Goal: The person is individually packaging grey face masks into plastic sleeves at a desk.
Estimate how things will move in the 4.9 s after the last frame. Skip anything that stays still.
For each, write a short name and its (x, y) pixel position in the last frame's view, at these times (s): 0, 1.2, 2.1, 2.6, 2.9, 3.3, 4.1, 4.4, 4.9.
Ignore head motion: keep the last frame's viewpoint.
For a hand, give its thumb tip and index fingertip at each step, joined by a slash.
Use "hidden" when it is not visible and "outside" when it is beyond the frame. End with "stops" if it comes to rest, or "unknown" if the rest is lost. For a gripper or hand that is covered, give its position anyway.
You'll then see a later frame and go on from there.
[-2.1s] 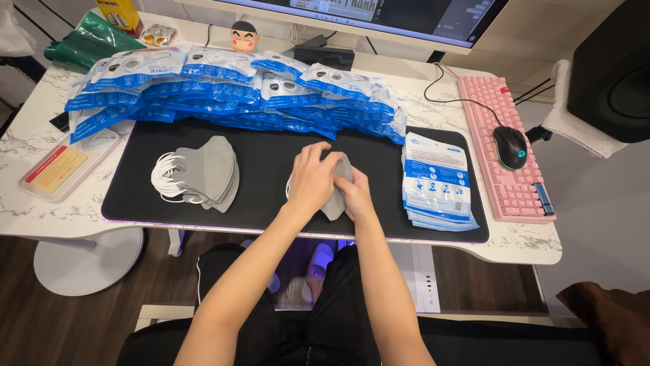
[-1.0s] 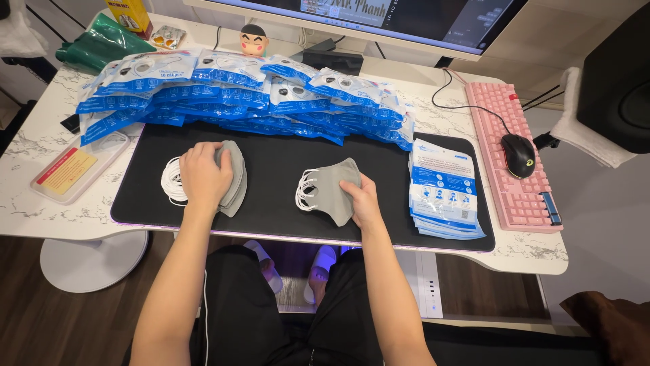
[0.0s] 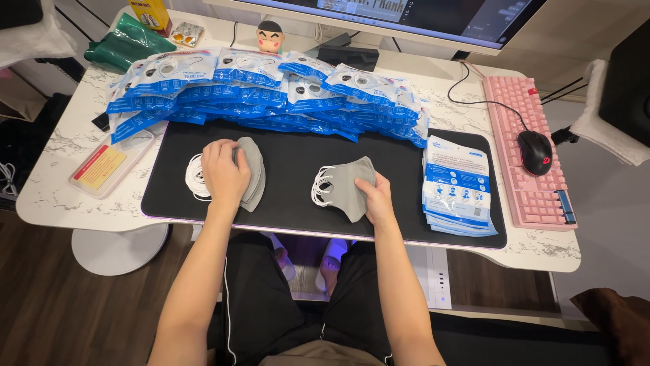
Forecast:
stack of grey face masks: (347, 188) (361, 192) (355, 190) (348, 188) stops
grey face mask: (241, 167) (355, 188) (355, 189) hidden hidden hidden hidden hidden hidden
left hand: (238, 151)/(237, 149) (354, 164)/(355, 162) (349, 168)/(343, 153) (250, 147)/(246, 144) (238, 160)/(247, 152) (237, 157)/(238, 147) (235, 158)/(230, 147) (237, 158)/(235, 151) (242, 156)/(230, 151)

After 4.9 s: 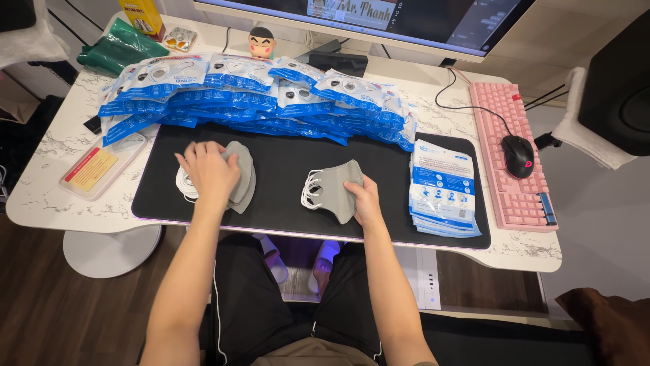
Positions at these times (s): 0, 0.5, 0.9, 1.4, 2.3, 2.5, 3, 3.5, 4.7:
stack of grey face masks: (335, 190) (337, 190) (350, 192) (346, 195) (337, 191) (336, 191) (336, 191) (336, 191) (348, 192)
grey face mask: (234, 172) (289, 170) (344, 195) (349, 196) hidden hidden hidden hidden hidden
grey face mask: hidden (233, 171) (233, 171) (233, 171) (233, 171) (233, 171) (233, 171) (237, 166) (333, 187)
left hand: (233, 159)/(221, 153) (276, 150)/(275, 150) (344, 176)/(341, 171) (346, 177)/(341, 172) (233, 149)/(230, 146) (229, 157)/(228, 155) (233, 158)/(223, 149) (231, 159)/(224, 150) (334, 173)/(332, 162)

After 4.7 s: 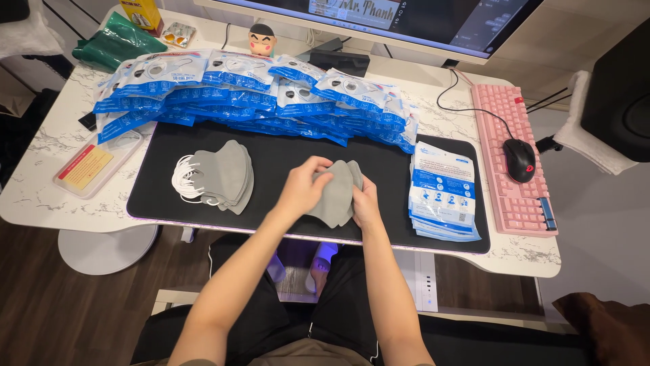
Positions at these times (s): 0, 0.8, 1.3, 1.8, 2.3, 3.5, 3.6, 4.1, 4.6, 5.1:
grey face mask: (219, 173) (219, 173) (219, 173) (219, 173) (219, 173) (231, 171) (231, 171) (268, 175) (341, 192) (347, 194)
left hand: (332, 175)/(331, 163) (340, 175)/(338, 168) (339, 173)/(337, 170) (341, 175)/(337, 170) (258, 146)/(256, 139) (220, 159)/(220, 155) (219, 157)/(218, 155) (264, 156)/(263, 146) (341, 173)/(342, 165) (342, 175)/(341, 168)

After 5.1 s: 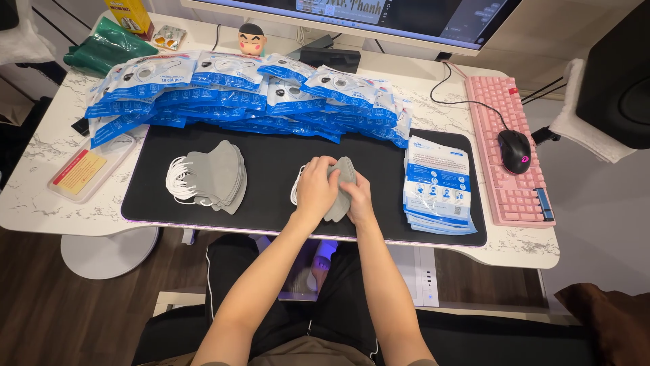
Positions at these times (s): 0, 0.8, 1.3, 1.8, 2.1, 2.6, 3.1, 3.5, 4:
blue and white plastic mask sleeve: (437, 179) (437, 179) (439, 177) (437, 176) (388, 193) (294, 184) (288, 180) (286, 179) (289, 162)
left hand: (335, 171)/(334, 164) (343, 169)/(343, 158) (418, 184)/(399, 174) (414, 173)/(412, 171) (383, 171)/(394, 155) (333, 173)/(316, 147) (311, 191)/(310, 174) (318, 197)/(315, 184) (245, 166)/(255, 158)
right hand: (338, 182)/(337, 179) (334, 182)/(335, 181) (336, 181)/(337, 173) (337, 180)/(339, 172) (339, 180)/(342, 175) (324, 179)/(331, 175) stops

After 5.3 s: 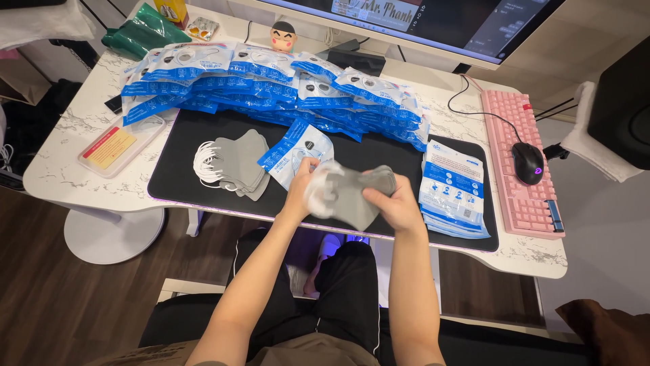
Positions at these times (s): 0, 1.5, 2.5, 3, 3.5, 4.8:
stack of grey face masks: (351, 194) (346, 186) (344, 176) (340, 179) hidden hidden
blue and white plastic mask sleeve: (298, 158) (305, 161) (315, 162) (317, 160) (317, 158) (350, 169)
left hand: (323, 178)/(325, 167) (329, 183)/(336, 162) (326, 183)/(334, 168) (325, 184)/(332, 166) (332, 190)/(340, 175) (319, 177)/(331, 169)
right hand: (361, 190)/(362, 182) (334, 175)/(341, 183) (327, 176)/(339, 182) (324, 180)/(334, 184) (337, 173)/(343, 174) (367, 167)/(365, 165)

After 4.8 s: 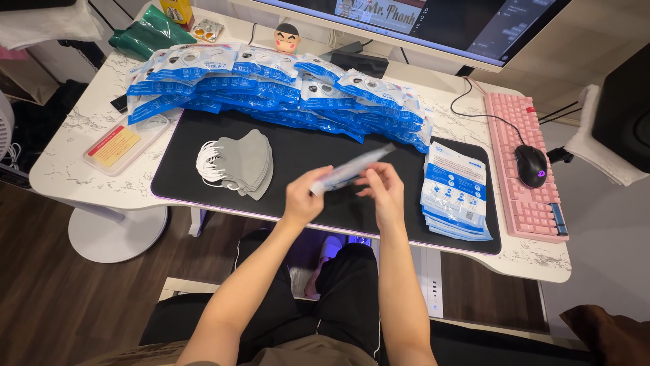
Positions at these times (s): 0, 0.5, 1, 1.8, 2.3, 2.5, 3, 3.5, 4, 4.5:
blue and white plastic mask sleeve: (351, 170) (345, 189) (339, 203) (339, 206) (339, 211) (338, 212) (339, 215) (337, 218) stops
left hand: (321, 178)/(332, 169) (333, 175)/(335, 177) (329, 172)/(329, 176) (329, 173)/(329, 178) (335, 178)/(334, 182) (333, 178)/(331, 185) (334, 179)/(332, 186) stops
right hand: (369, 167)/(367, 166) (367, 166)/(366, 165) (364, 172)/(362, 175) (363, 174)/(360, 177) (354, 179)/(355, 182) (351, 184)/(354, 184) (349, 185)/(355, 188) (347, 184)/(348, 184) (340, 184)/(343, 182) (339, 181)/(340, 180)

